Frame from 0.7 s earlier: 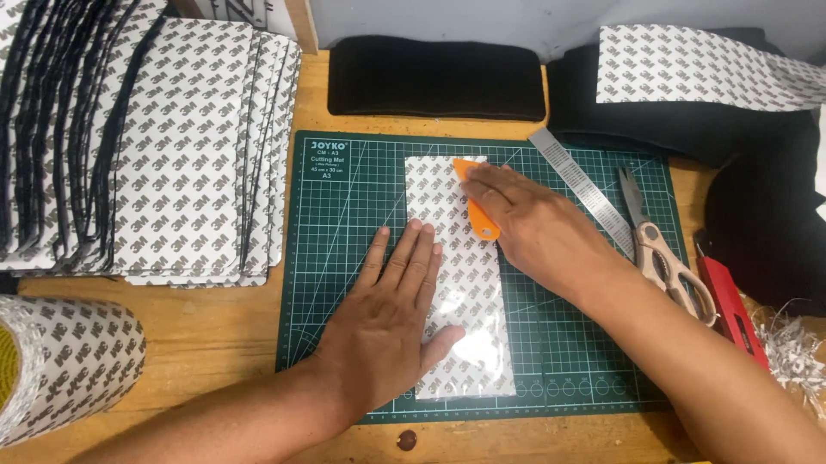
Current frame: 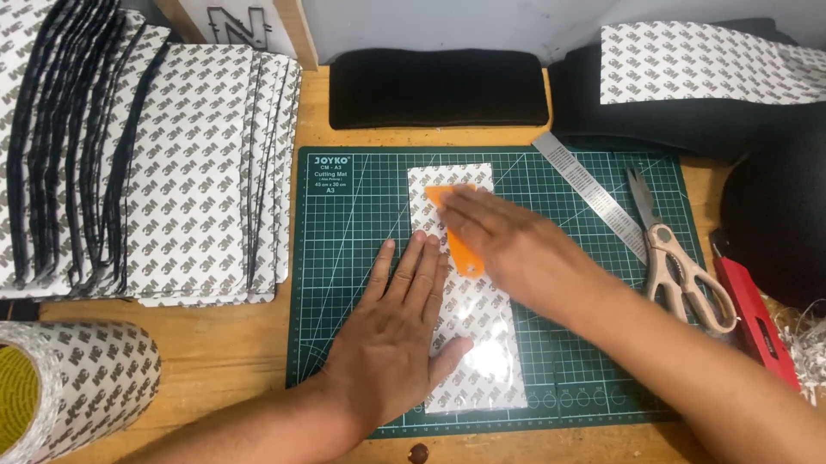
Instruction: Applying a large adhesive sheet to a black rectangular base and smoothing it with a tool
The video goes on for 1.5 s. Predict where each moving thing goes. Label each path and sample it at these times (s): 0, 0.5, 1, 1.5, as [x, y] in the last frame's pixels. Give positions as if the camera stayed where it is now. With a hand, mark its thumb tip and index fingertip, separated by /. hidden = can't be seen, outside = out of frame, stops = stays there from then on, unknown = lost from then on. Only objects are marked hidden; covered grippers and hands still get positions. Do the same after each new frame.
orange plastic scraper: [456, 233] [437, 239] [463, 261] [543, 201]
right hand: [497, 247]/[442, 214] [459, 252]/[424, 216] [491, 277]/[456, 237] [550, 225]/[527, 163]

